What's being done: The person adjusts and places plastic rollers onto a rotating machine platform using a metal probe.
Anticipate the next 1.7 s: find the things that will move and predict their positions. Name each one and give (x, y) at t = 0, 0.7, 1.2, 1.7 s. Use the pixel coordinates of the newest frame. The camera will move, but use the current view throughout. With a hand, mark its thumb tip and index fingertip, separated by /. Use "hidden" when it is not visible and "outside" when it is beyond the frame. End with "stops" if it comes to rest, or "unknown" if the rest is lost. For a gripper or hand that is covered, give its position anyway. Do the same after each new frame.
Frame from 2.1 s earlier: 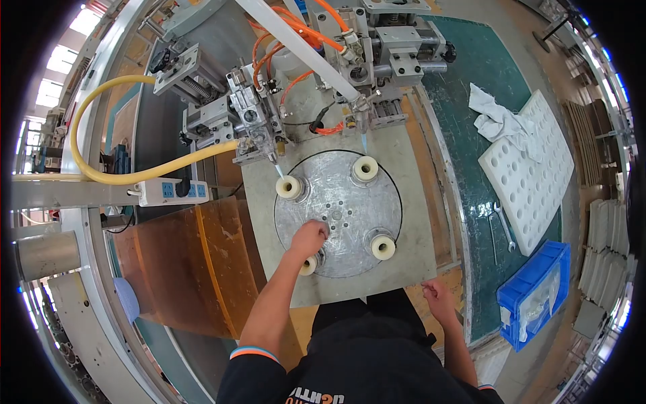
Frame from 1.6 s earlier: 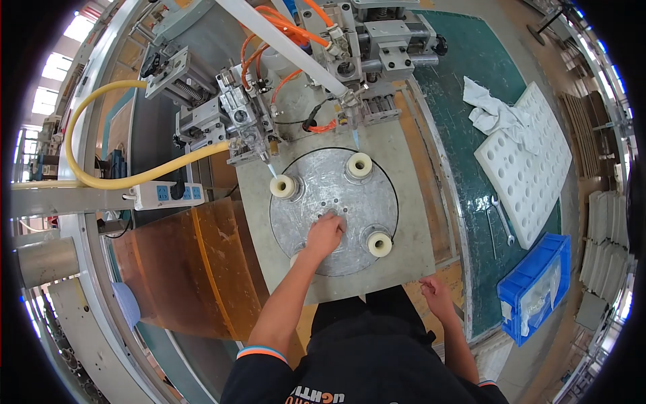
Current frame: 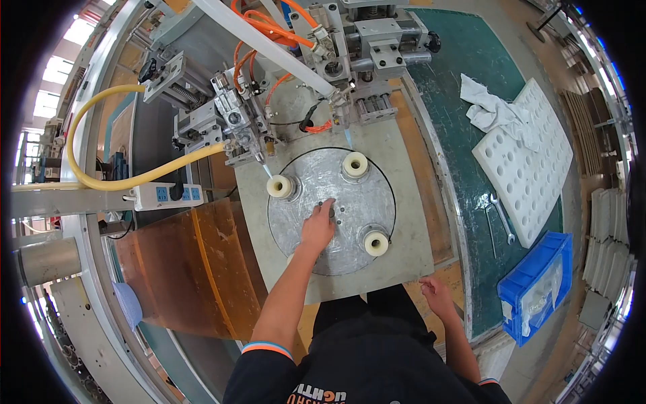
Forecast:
left hand: (329, 223)/(330, 201) (335, 219)/(330, 209) (338, 233)/(334, 228) (257, 250)/(245, 232)
right hand: (424, 286)/(423, 281) (420, 279)/(419, 275) (434, 248)/(432, 236) outside

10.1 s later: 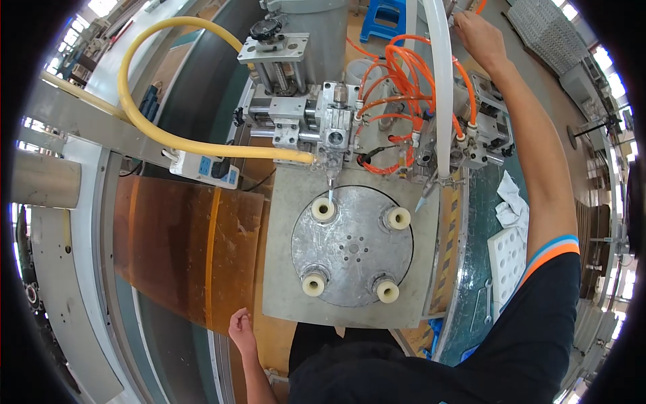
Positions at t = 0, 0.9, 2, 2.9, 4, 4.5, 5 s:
small thin metal probe: hidden (374, 250) (363, 250) (364, 249) (363, 246) (363, 247) (362, 239)
left hand: (244, 316)/(245, 310) (292, 285)/(284, 272) (291, 284)/(284, 272) unknown
right hand: (458, 26)/(461, 22) (379, 252)/(381, 251) (371, 253)/(373, 252) (371, 252)/(372, 251) (372, 249)/(373, 247) (370, 249)/(372, 247) (368, 239)/(371, 240)

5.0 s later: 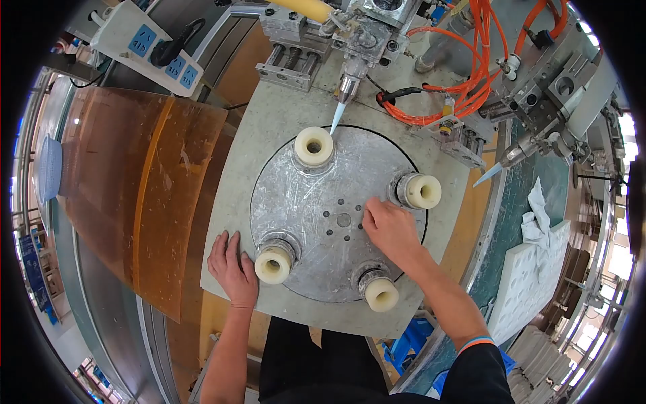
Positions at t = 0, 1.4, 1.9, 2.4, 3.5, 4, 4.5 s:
small thin metal probe: (362, 209) (357, 211) (345, 203) (348, 204) (325, 213) stops
right hand: (371, 212)/(376, 214) (366, 212)/(370, 211) (351, 204)/(355, 204) (352, 202)/(357, 202) (333, 216)/(335, 214) stops

